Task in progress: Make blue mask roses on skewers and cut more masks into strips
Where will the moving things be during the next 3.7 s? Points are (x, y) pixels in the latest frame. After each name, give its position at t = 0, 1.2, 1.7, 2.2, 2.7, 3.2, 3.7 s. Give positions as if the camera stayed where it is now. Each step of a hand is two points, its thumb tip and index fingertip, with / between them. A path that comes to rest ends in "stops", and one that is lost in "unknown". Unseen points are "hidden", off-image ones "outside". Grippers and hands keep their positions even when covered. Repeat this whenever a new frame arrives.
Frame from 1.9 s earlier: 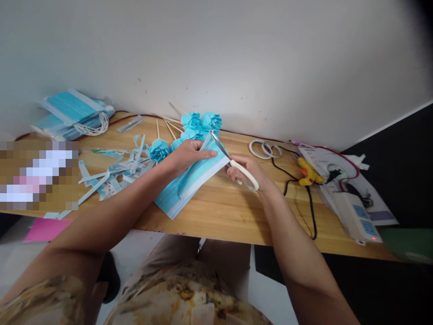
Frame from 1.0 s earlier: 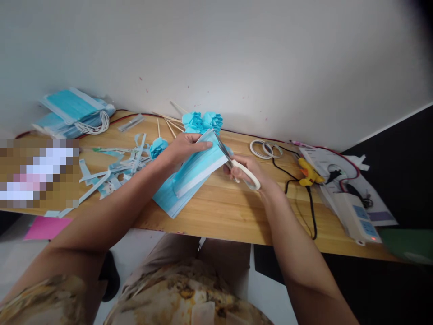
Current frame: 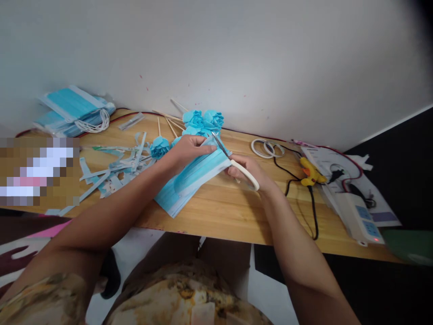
left hand: (221, 150)/(214, 153) (219, 142)/(205, 152) (216, 141)/(207, 152) (220, 143)/(211, 151) (221, 148)/(211, 154) stops
right hand: (226, 170)/(227, 173) (228, 171)/(228, 172) (225, 169)/(226, 171) (224, 168)/(226, 170) (228, 171)/(216, 166) (226, 171)/(219, 169) (227, 169)/(220, 169)

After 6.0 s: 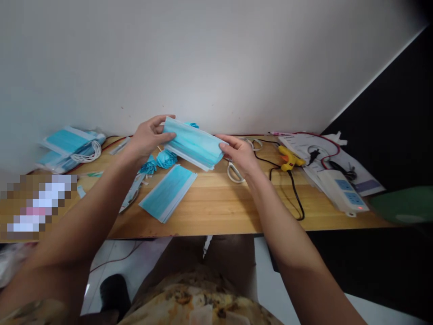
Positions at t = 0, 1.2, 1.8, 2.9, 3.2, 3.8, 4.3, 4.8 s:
white-handled scissors: (233, 170) (233, 170) (233, 170) (237, 161) (215, 154) (189, 150) (199, 150) (198, 152)
blue pleated face mask: (193, 144) (202, 143) (178, 140) (166, 132) (160, 130) (144, 122) (159, 126) (169, 135)
right hand: (217, 145)/(213, 137) (216, 141)/(224, 156) (205, 155)/(202, 146) (233, 167)/(234, 153) (221, 155)/(210, 155) (193, 158)/(190, 158) (201, 157)/(196, 154) (198, 156)/(195, 156)

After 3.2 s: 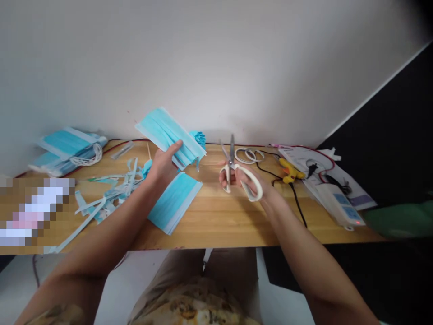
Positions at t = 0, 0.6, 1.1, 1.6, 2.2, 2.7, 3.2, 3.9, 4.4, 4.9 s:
white-handled scissors: (233, 168) (206, 163) (214, 162) (213, 164) (207, 169) (211, 165) (220, 158) (222, 157) (221, 157) (212, 165)
blue pleated face mask: (170, 137) (156, 129) (170, 134) (180, 143) (168, 140) (176, 145) (185, 152) (186, 152) (186, 150) (178, 150)
left hand: (183, 139)/(180, 135) (172, 132)/(171, 130) (183, 138)/(183, 136) (193, 148)/(190, 141) (184, 142)/(181, 140) (191, 147)/(189, 148) (201, 155)/(195, 151) (202, 156)/(195, 146) (205, 157)/(198, 145) (197, 150)/(192, 142)
right hand: (234, 167)/(219, 165) (206, 169)/(199, 167) (212, 168)/(204, 163) (209, 166)/(203, 164) (208, 168)/(197, 170) (211, 164)/(201, 167) (219, 155)/(212, 167) (220, 154)/(215, 167) (220, 155)/(215, 167) (205, 166)/(206, 173)

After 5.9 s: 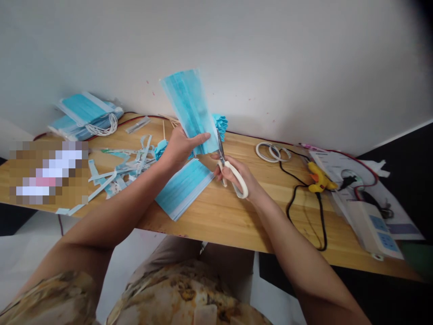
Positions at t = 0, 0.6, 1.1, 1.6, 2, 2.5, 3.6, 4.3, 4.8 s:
blue pleated face mask: (191, 111) (192, 113) (191, 113) (191, 114) (190, 114) (190, 114) (194, 118) (198, 117) (188, 113)
left hand: (214, 134)/(207, 129) (216, 135)/(208, 128) (215, 134)/(207, 127) (214, 134)/(206, 128) (213, 133)/(206, 127) (214, 135)/(207, 127) (217, 142)/(213, 136) (220, 144)/(214, 137) (216, 139)/(210, 130)

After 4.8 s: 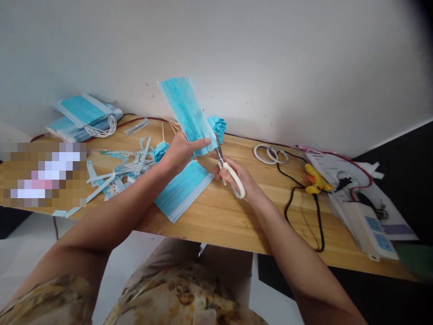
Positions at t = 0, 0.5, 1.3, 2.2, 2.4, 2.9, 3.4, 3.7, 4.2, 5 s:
blue pleated face mask: (187, 116) (202, 120) (202, 119) (201, 121) (201, 121) (201, 122) (197, 122) (198, 123) (198, 124) (208, 130)
left hand: (214, 141)/(209, 132) (219, 149)/(213, 139) (217, 145)/(212, 139) (218, 146)/(211, 136) (218, 146)/(211, 135) (219, 146)/(213, 136) (215, 139)/(209, 134) (216, 141)/(208, 133) (214, 141)/(206, 132) (222, 149)/(213, 135)
right hand: (217, 168)/(210, 160) (219, 168)/(218, 171) (220, 166)/(218, 168) (221, 165)/(222, 172) (221, 165)/(220, 171) (220, 164)/(222, 172) (214, 168)/(219, 172) (220, 169)/(216, 170) stops

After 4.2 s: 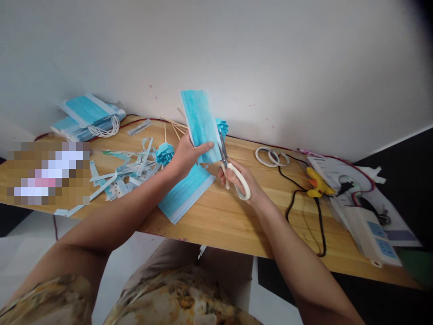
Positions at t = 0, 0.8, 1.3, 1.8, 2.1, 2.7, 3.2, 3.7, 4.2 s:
blue pleated face mask: (201, 125) (210, 132) (208, 131) (208, 132) (208, 133) stops
left hand: (217, 143)/(208, 134) (224, 151)/(215, 137) (220, 146)/(213, 141) (221, 148)/(213, 140) (220, 148)/(213, 140) (221, 149)/(213, 139) (221, 148)/(213, 139) (218, 143)/(211, 137) (218, 145)/(213, 139)

